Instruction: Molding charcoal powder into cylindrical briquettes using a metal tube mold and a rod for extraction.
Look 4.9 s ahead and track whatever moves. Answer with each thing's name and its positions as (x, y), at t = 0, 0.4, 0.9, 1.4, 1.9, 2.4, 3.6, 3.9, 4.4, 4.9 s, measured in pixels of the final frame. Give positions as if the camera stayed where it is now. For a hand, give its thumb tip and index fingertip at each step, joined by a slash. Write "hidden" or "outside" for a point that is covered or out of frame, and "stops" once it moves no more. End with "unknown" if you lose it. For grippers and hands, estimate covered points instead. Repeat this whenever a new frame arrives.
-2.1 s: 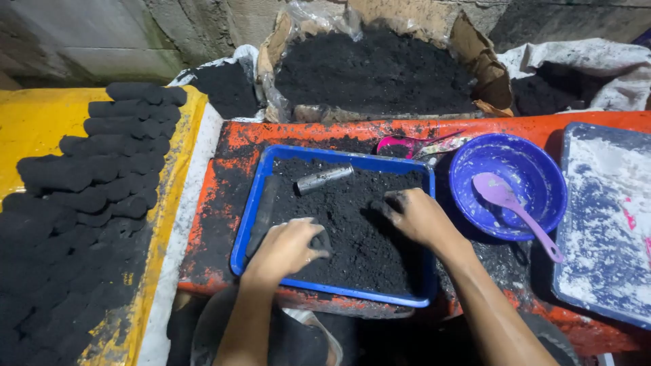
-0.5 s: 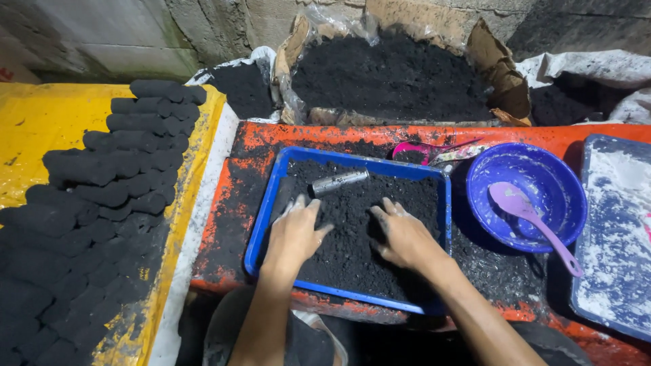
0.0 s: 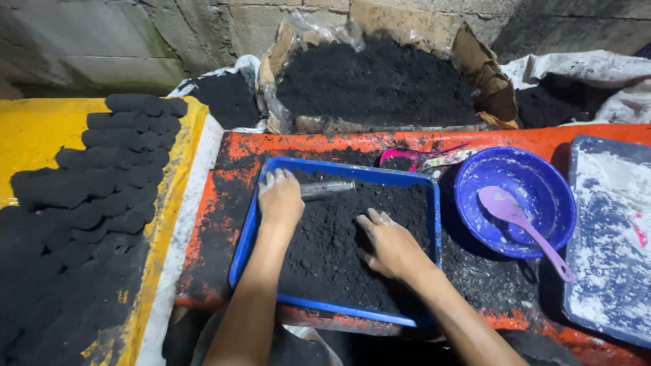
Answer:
metal tube mold: (327, 188) (336, 190) (352, 203) stops
damp charcoal powder mixture: (336, 242) (338, 247) (355, 252) (351, 255) (353, 249) (356, 253) (349, 244) (352, 251) (350, 253) (345, 251)
left hand: (289, 189)/(286, 175) (307, 214)/(302, 204) (346, 255)/(333, 229) (345, 228)/(310, 217) (331, 234)/(320, 214) (339, 201)/(338, 234) (328, 206)/(331, 204) (337, 212)/(334, 202) (327, 215)/(324, 211) (308, 219)/(296, 223)
right hand: (369, 260)/(360, 217) (375, 256)/(362, 215) (379, 246)/(368, 212) (383, 248)/(374, 214) (380, 250)/(373, 211) (376, 249)/(370, 209) (368, 230)/(359, 215) (390, 223)/(380, 209) (386, 236)/(376, 204) (383, 223)/(380, 213)

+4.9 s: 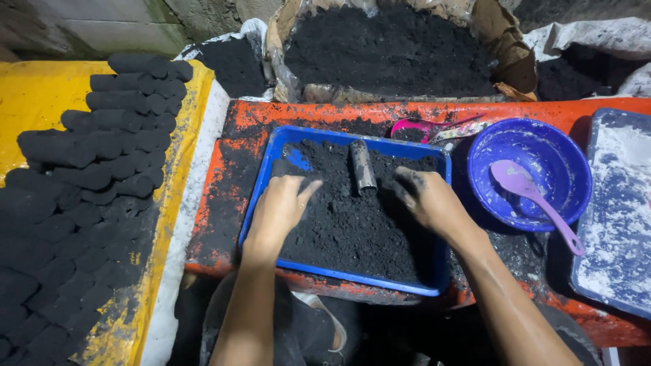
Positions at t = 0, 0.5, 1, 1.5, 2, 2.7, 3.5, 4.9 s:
damp charcoal powder mixture: (354, 219) (353, 219) (350, 218) (355, 219) (365, 218) (371, 219) (373, 219) (368, 217)
left hand: (318, 185)/(305, 189) (295, 190)/(303, 178) (294, 176)/(279, 170) (333, 175)/(326, 149) (363, 238)/(341, 183) (355, 213)/(349, 181) (347, 208)/(333, 188) (343, 206)/(339, 189)
right hand: (394, 192)/(391, 182) (406, 191)/(392, 196) (406, 173)/(404, 169) (395, 180)/(398, 168) (387, 190)/(392, 162) (402, 200)/(392, 170) (414, 179)/(409, 163) (412, 178)/(412, 155)

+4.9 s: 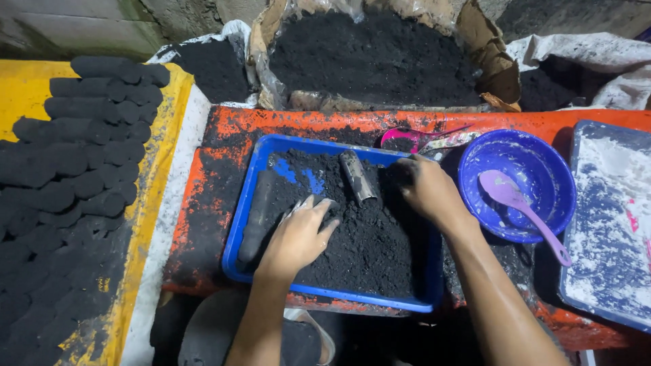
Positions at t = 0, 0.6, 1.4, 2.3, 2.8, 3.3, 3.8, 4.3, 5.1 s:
damp charcoal powder mixture: (358, 232) (355, 233) (361, 237) (358, 237) (349, 230) (342, 230) (333, 228) (324, 229) (350, 234)
left hand: (333, 222)/(328, 204) (331, 228)/(326, 206) (347, 219)/(330, 212) (338, 214)/(325, 196) (343, 276)/(331, 209) (324, 237)/(321, 205) (314, 231)/(304, 195) (302, 267)/(293, 225) (333, 245)/(327, 209)
right hand: (402, 190)/(401, 166) (384, 183)/(378, 170) (382, 233)/(377, 206) (411, 218)/(398, 185) (380, 260)/(364, 229) (364, 232)/(360, 223) (356, 291)/(318, 237) (357, 262)/(333, 239) (406, 251)/(387, 203)

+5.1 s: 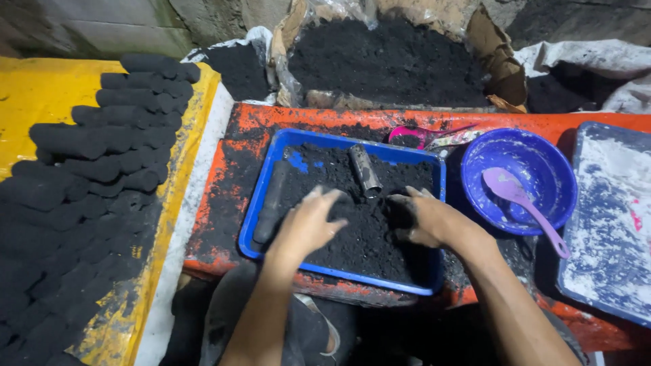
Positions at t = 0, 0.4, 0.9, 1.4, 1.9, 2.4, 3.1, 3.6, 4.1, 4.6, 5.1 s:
left hand: (344, 226)/(339, 195) (309, 250)/(306, 225) (313, 240)/(314, 214) (354, 225)/(346, 212) (359, 197)/(349, 191) (355, 208)/(336, 208) (326, 222)/(326, 203) (360, 199)/(352, 202) (328, 196)/(313, 181) (359, 236)/(329, 184) (372, 248)/(348, 183)
right hand: (411, 237)/(396, 193) (422, 251)/(399, 199) (431, 234)/(425, 214) (405, 236)/(410, 228) (395, 230)/(394, 211) (398, 227)/(392, 205) (396, 228)/(389, 209) (372, 253)/(383, 193) (378, 210)/(376, 181) (386, 218)/(388, 175) (373, 260)/(383, 177)

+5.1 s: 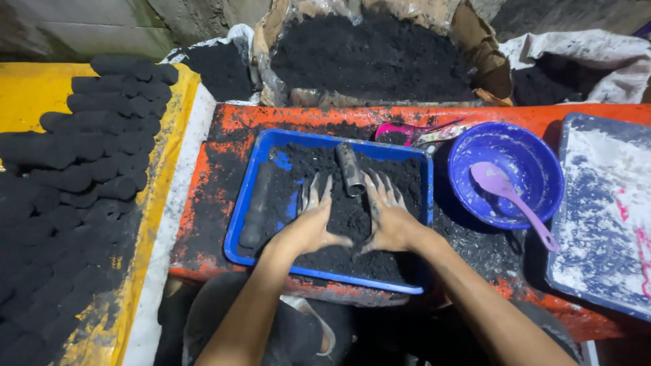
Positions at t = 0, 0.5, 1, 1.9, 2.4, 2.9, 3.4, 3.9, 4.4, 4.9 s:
damp charcoal powder mixture: (349, 217) (349, 210) (350, 212) (342, 209) (342, 212) (341, 211) (348, 216) (352, 225) (352, 212) (344, 199)
left hand: (356, 247)/(330, 180) (330, 219)/(329, 174) (335, 203)/(328, 197) (352, 258)/(321, 191) (346, 253)/(327, 180) (318, 222)/(325, 180) (319, 207)/(313, 177) (329, 223)/(314, 195) (375, 224)/(331, 183) (344, 200)/(334, 181)
right hand: (358, 259)/(366, 173) (361, 218)/(363, 177) (374, 207)/(378, 207) (353, 258)/(357, 195) (352, 253)/(349, 175) (360, 222)/(348, 174) (383, 213)/(377, 184) (399, 237)/(401, 183) (353, 252)/(370, 188) (347, 216)/(356, 179)

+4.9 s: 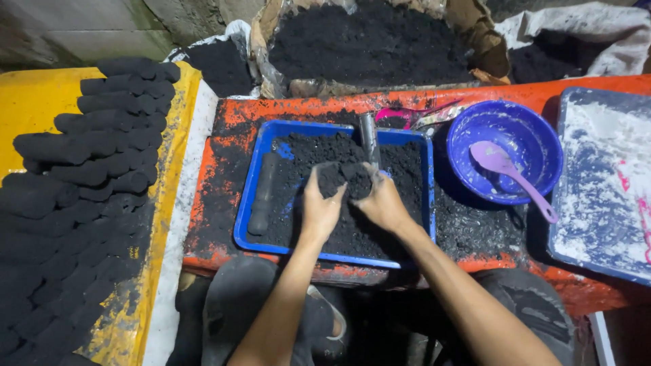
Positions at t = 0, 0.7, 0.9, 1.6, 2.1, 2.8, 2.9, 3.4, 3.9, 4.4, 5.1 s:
damp charcoal powder mixture: (346, 183) (347, 185) (347, 185) (345, 199) (350, 199) (350, 179) (347, 179) (347, 194) (350, 199) (352, 190) (350, 197)
left hand: (345, 183)/(334, 166) (329, 168)/(323, 161) (330, 174)/(321, 160) (318, 169)/(309, 173) (331, 190)/(310, 165) (350, 176)/(323, 161) (338, 171)/(310, 158) (312, 164)/(313, 169) (323, 179)/(310, 174) (364, 190)/(327, 176) (350, 193)/(322, 159)
right hand: (349, 199)/(356, 163) (370, 173)/(372, 154) (364, 179)/(362, 156) (376, 179)/(367, 164) (393, 247)/(382, 182) (347, 198)/(358, 160) (352, 185)/(365, 153) (376, 167)/(383, 147) (388, 179)/(380, 161) (374, 246)/(366, 187) (384, 236)/(379, 178)

